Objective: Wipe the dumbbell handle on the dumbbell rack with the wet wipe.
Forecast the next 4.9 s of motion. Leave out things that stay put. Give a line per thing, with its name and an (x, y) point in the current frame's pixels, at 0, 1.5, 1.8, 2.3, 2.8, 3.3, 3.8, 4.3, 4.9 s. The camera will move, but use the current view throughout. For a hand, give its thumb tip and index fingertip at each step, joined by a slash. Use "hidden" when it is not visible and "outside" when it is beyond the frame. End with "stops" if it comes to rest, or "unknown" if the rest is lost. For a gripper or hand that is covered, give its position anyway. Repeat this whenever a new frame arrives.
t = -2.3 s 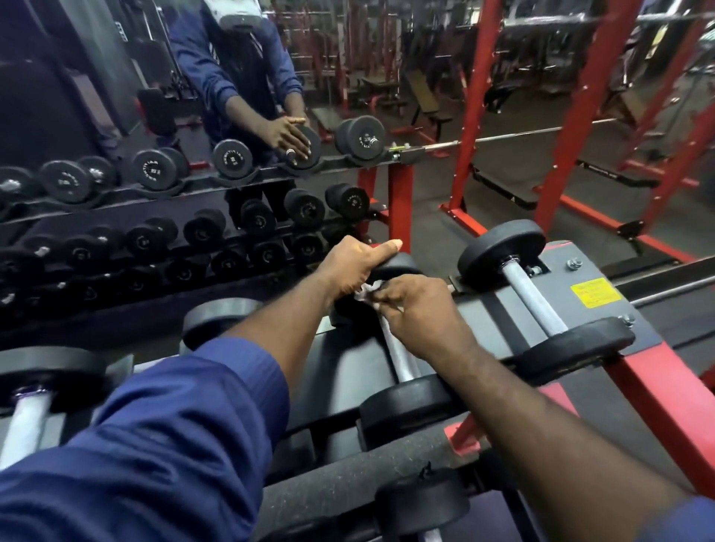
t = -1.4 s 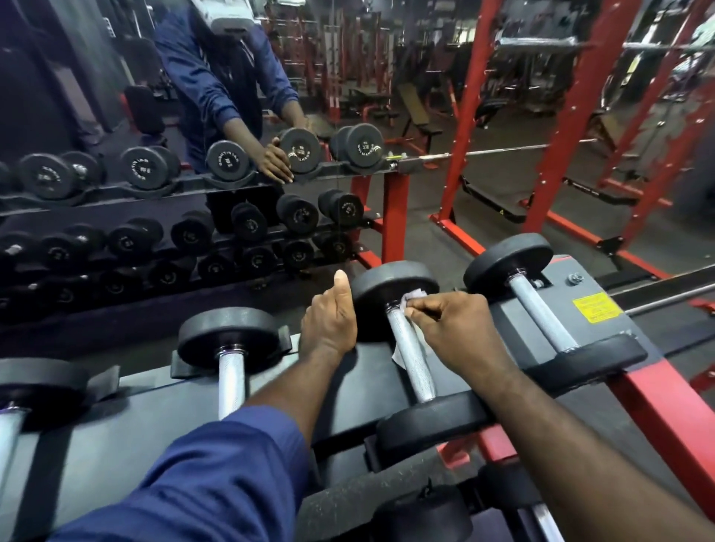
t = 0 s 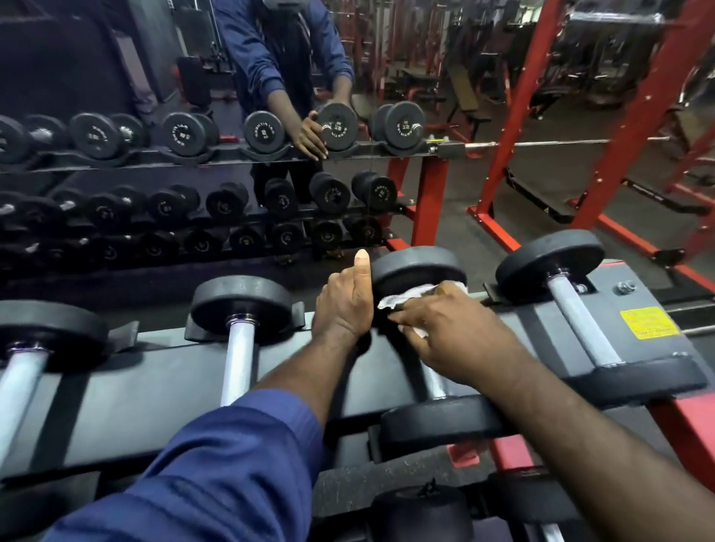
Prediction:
white wet wipe: (409, 296) (410, 301) (410, 298) (440, 310) (437, 309) (441, 380) (454, 379) (442, 380) (415, 355)
left hand: (361, 248)/(370, 293) (361, 250)/(367, 294) (361, 250)/(366, 297) (363, 249)/(366, 297) (361, 249)/(365, 296) (357, 248)/(358, 294) stops
right hand: (399, 328)/(387, 320) (421, 310)/(392, 283) (407, 310)/(393, 292) (440, 324)/(434, 321) (439, 332)/(431, 324) (454, 390)/(439, 384) (468, 398)/(467, 398) (467, 392)/(457, 388) (419, 390)/(428, 382)

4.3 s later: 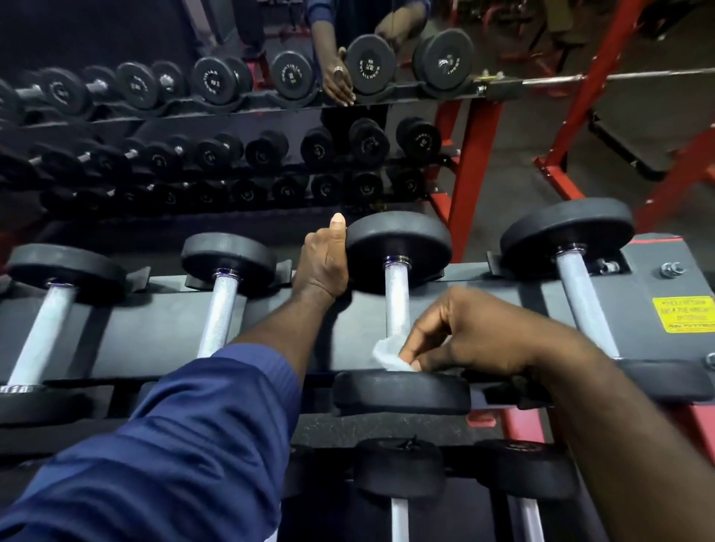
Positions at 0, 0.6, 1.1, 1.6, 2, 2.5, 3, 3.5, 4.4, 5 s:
white wet wipe: (392, 352) (373, 325) (359, 304) (367, 321) (368, 292) (370, 282) (381, 314) (418, 350) (373, 359) (386, 360)
right hand: (417, 367)/(403, 362) (373, 358)/(378, 352) (394, 304)/(367, 307) (389, 312)/(367, 313) (389, 297)/(365, 291) (397, 287)/(363, 277) (407, 306)/(385, 285) (413, 348)/(399, 345) (398, 344)/(374, 356) (418, 364)/(394, 362)

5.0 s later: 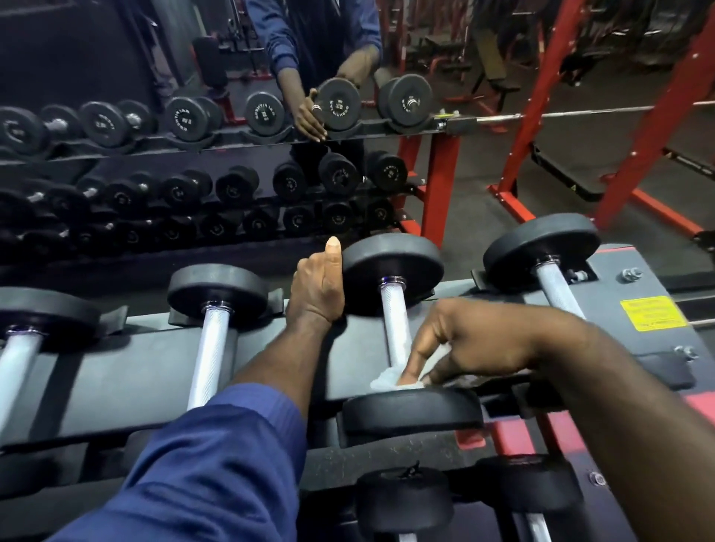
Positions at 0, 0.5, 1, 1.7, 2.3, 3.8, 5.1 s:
white wet wipe: (394, 380) (419, 321) (473, 320) (576, 261) (569, 262) (552, 275) (565, 293)
left hand: (329, 238)/(332, 282) (320, 252)/(334, 277) (419, 246)/(379, 218) (536, 211)/(525, 253) (549, 205)/(509, 248) (547, 208)/(518, 249) (543, 229)/(510, 238)
right hand: (428, 381)/(404, 381) (416, 324)/(403, 307) (484, 315)/(480, 310) (573, 253)/(570, 261) (576, 269)/(562, 256) (569, 288)/(538, 271) (575, 284)/(548, 279)

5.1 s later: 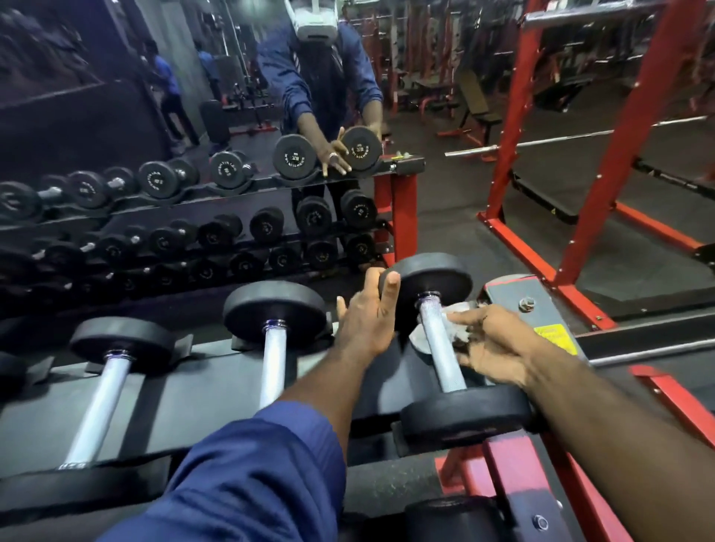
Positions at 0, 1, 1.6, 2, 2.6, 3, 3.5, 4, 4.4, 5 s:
white wet wipe: (441, 330) (445, 313) (456, 356) (473, 369) (459, 348) (425, 335) (458, 370) (457, 379) (468, 375) (429, 393)
left hand: (395, 274)/(393, 279) (401, 276)/(390, 271) (402, 277)/(389, 271) (400, 277)/(390, 269) (398, 275)/(383, 266) (395, 274)/(385, 267) (397, 277)/(385, 272) stops
right hand: (445, 321)/(430, 316) (447, 320)/(439, 305) (450, 362)/(446, 354) (476, 381)/(467, 372) (459, 354)/(448, 334) (448, 341)/(423, 329) (460, 381)/(442, 382) (471, 395)/(463, 391) (473, 381)/(465, 371) (451, 378)/(440, 384)

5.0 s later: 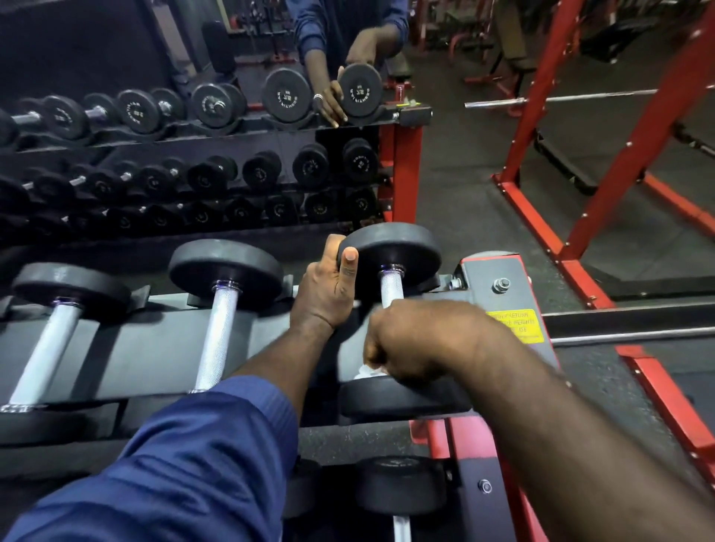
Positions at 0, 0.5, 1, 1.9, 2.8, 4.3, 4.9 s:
white wet wipe: (370, 372) (371, 370) (383, 366) hidden (373, 366) (411, 340) (384, 283)
right hand: (395, 359)/(383, 365) (387, 354)/(367, 356) (393, 357)/(375, 358) (359, 304)/(365, 303) (393, 342)/(389, 346) (419, 350)/(390, 338) (396, 291)/(378, 286)

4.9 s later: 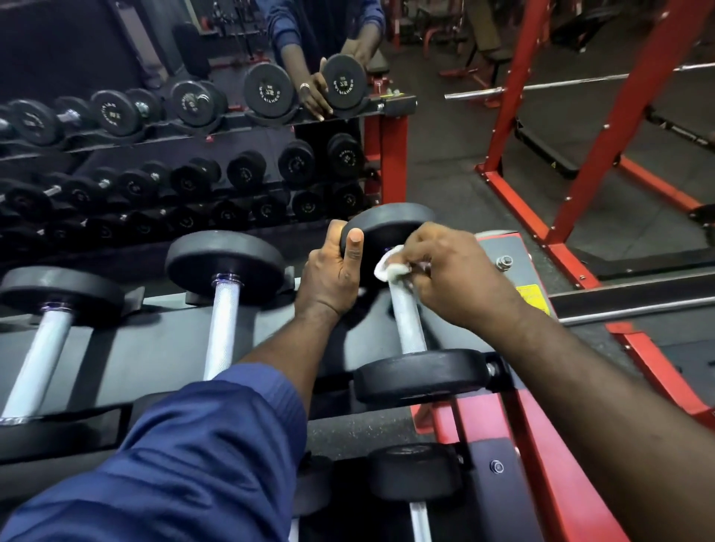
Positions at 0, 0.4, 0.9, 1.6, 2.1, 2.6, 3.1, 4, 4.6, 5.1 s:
white wet wipe: (392, 265) (398, 289) (428, 308) outside outside outside outside outside (456, 519) (434, 510)
left hand: (356, 229)/(348, 230) (357, 233)/(347, 230) (373, 309)/(383, 319) outside outside outside outside outside (427, 454)/(427, 457) (425, 455)/(416, 480)
right hand: (404, 272)/(386, 268) (424, 299)/(393, 299) (451, 325)/(425, 325) outside outside outside outside outside (463, 531)/(464, 528) (421, 513)/(422, 520)

